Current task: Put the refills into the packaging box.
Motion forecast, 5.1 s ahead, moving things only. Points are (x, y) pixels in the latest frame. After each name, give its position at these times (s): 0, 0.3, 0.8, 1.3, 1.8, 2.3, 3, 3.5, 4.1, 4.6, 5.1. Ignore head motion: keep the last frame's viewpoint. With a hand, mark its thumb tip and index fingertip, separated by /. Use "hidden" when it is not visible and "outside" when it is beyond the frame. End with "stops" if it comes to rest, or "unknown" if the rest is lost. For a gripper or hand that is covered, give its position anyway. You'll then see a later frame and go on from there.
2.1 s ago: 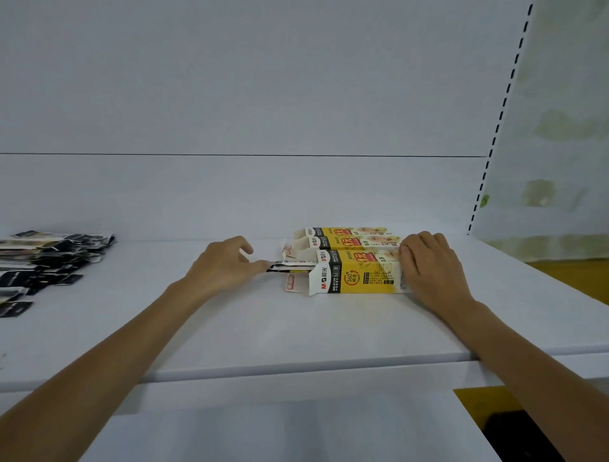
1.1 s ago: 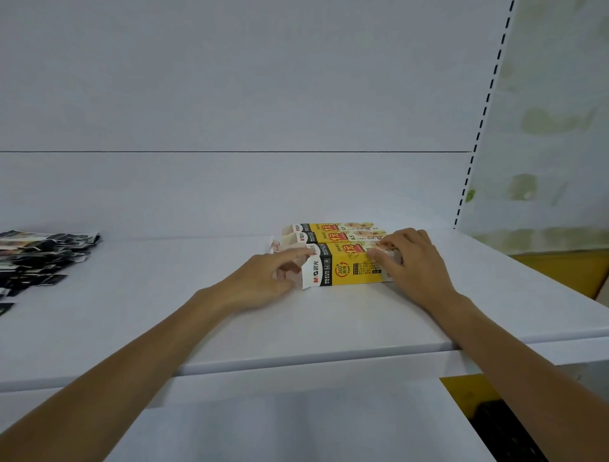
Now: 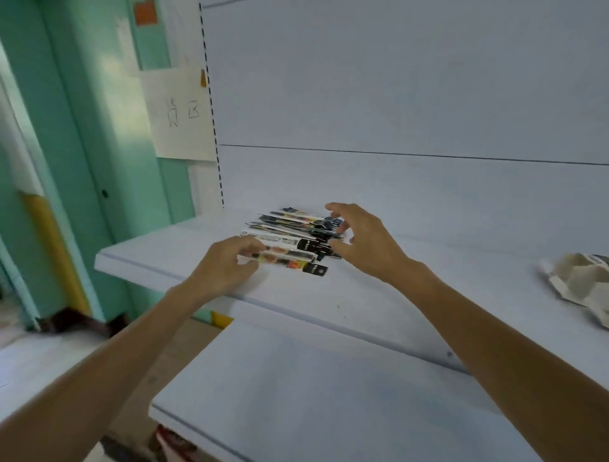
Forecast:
bunch of packaged pen refills: (284, 244) (284, 244) (288, 240) (286, 203) (292, 252) (300, 221) (296, 196) (285, 218) (359, 237) (508, 283) (506, 283)
left hand: (255, 261)/(265, 249) (227, 244)/(232, 233) (247, 242)/(253, 226) (257, 210)/(265, 208) (257, 253)/(264, 245) (238, 233)/(247, 224) (259, 231)/(260, 229) (251, 211)/(256, 208) (339, 232)/(336, 228) (596, 292)/(558, 274) (568, 289)/(551, 281)
right hand: (330, 237)/(324, 203) (301, 241)/(300, 214) (292, 247)/(295, 235) (248, 222)/(246, 221) (283, 257)/(289, 248) (301, 223)/(302, 233) (299, 198)/(300, 211) (278, 220)/(292, 222) (361, 215)/(374, 199) outside outside

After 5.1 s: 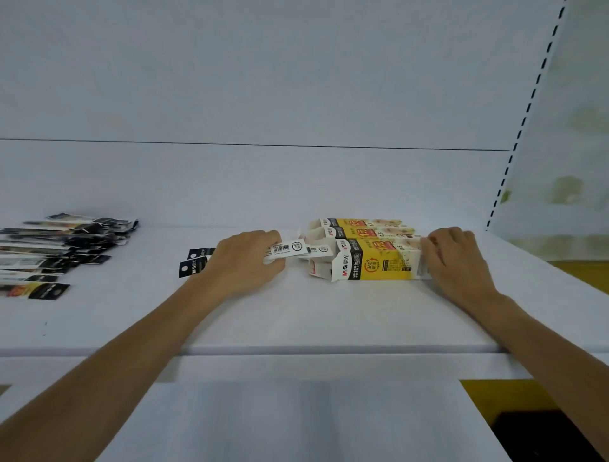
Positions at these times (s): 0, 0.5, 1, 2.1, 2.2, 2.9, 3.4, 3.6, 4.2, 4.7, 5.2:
bunch of packaged pen refills: (266, 254) (297, 259) (304, 257) (321, 262) (310, 260) hidden hidden hidden hidden hidden hidden
left hand: (282, 251)/(277, 247) (311, 264)/(307, 273) (315, 263)/(309, 272) (327, 249)/(323, 229) (291, 235)/(275, 226) (305, 266)/(316, 246) (324, 260)/(327, 255) (331, 275)/(345, 261) (334, 269)/(332, 248) (318, 274)/(321, 251) (170, 267)/(182, 252)
right hand: (431, 239)/(432, 249) (441, 249)/(438, 253) (442, 253)/(437, 253) (442, 250)/(437, 255) (437, 247)/(435, 254) (441, 253)/(436, 254) (435, 253)/(434, 255) (435, 257)/(437, 256) (431, 241)/(432, 243) (423, 240)/(427, 241) (224, 176)/(233, 142)

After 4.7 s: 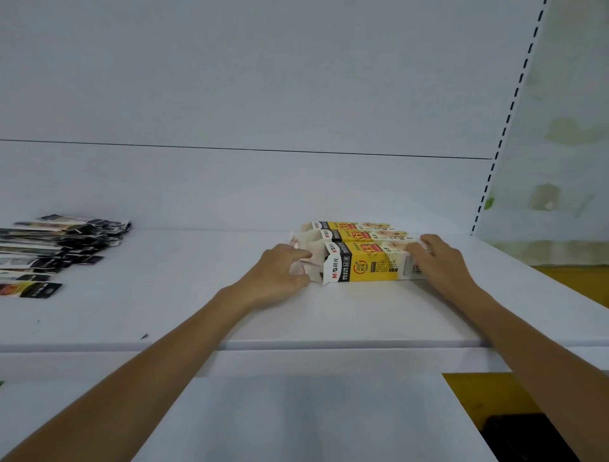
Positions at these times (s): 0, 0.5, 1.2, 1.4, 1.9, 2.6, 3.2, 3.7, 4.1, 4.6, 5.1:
bunch of packaged pen refills: (11, 288) (11, 288) (24, 279) outside (7, 225) (14, 211) outside (107, 254) (242, 260) (261, 260) (281, 261)
left hand: (309, 274)/(312, 253) (164, 266)/(176, 251) outside outside outside outside outside (78, 260)/(54, 265) (233, 262)/(224, 253) (276, 259)/(258, 258) (292, 251)/(286, 259)
right hand: (410, 242)/(414, 243) (219, 178)/(228, 145) (45, 218)/(54, 205) (50, 216)/(58, 208) outside outside outside (102, 199)/(127, 215) (242, 221)/(259, 253) (410, 219)/(408, 221) (417, 246)/(411, 255)

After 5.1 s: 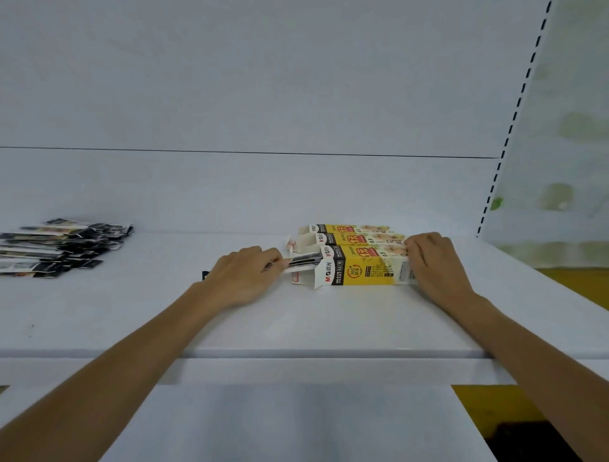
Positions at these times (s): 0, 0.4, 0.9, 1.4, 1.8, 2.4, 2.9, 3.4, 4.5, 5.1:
bunch of packaged pen refills: (276, 265) (282, 263) (289, 262) (305, 258) (312, 258) (304, 262) hidden hidden hidden hidden
left hand: (284, 256)/(279, 264) (280, 251)/(280, 274) (286, 266)/(284, 259) (314, 265)/(316, 250) (316, 265)/(321, 253) (277, 258)/(263, 249) (316, 279)/(328, 269) (320, 303)/(328, 270) outside/(3, 238) outside
right hand: (414, 250)/(409, 259) (410, 241)/(403, 248) (411, 240)/(404, 247) (416, 247)/(409, 252) (410, 249)/(408, 256) (413, 244)/(415, 250) (416, 242)/(413, 248) (402, 247)/(410, 252) (12, 165)/(16, 134) outside

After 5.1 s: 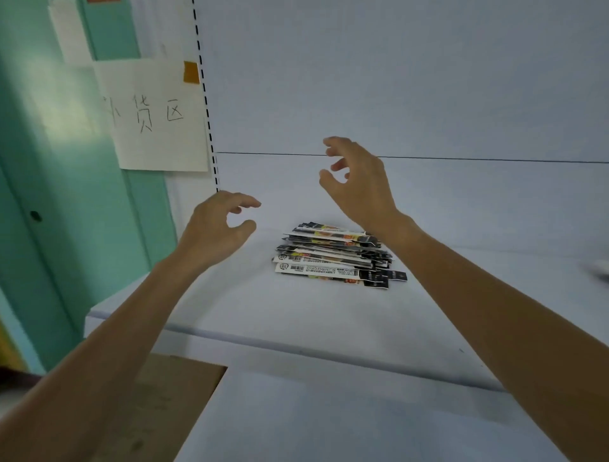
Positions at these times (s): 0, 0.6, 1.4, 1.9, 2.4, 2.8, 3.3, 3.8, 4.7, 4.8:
bunch of packaged pen refills: hidden (318, 250) (307, 246) (308, 259) (314, 246) (337, 218) (320, 195) (342, 247) outside outside
left hand: (251, 222)/(262, 204) (296, 254)/(295, 242) (286, 246)/(289, 228) (285, 262)/(279, 243) (286, 239)/(281, 236) (297, 266)/(292, 255) (292, 224)/(295, 235) (336, 244)/(341, 223) outside/(607, 296) outside
right hand: (320, 170)/(323, 139) (324, 255)/(331, 242) (331, 249)/(326, 245) (330, 262)/(328, 262) (328, 261)/(332, 249) (354, 228)/(353, 234) (333, 209)/(332, 219) (346, 249)/(346, 235) outside outside

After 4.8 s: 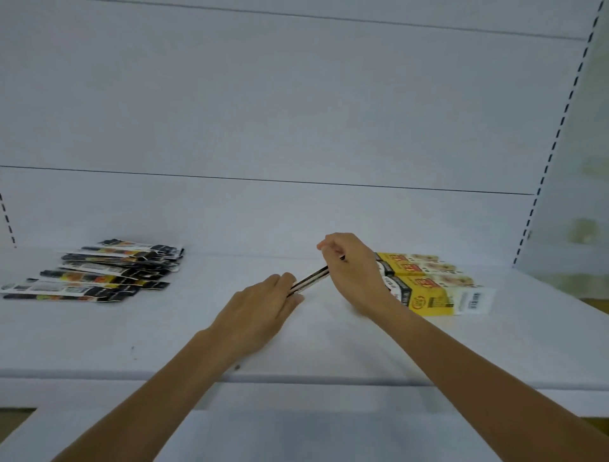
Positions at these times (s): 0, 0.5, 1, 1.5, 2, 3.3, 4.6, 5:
bunch of packaged pen refills: (303, 284) (338, 285) (338, 292) (337, 295) (339, 293) (319, 278) (355, 289) hidden
left hand: (302, 288)/(295, 286) (337, 285)/(332, 278) (341, 297)/(328, 289) (333, 296)/(324, 293) (335, 296)/(329, 287) (315, 280)/(308, 286) (352, 288)/(343, 285) (391, 297)/(388, 274)
right hand: (328, 241)/(316, 245) (468, 275)/(459, 285) (466, 276)/(459, 279) (466, 275)/(460, 278) (468, 274)/(465, 277) (474, 297)/(471, 287) stops

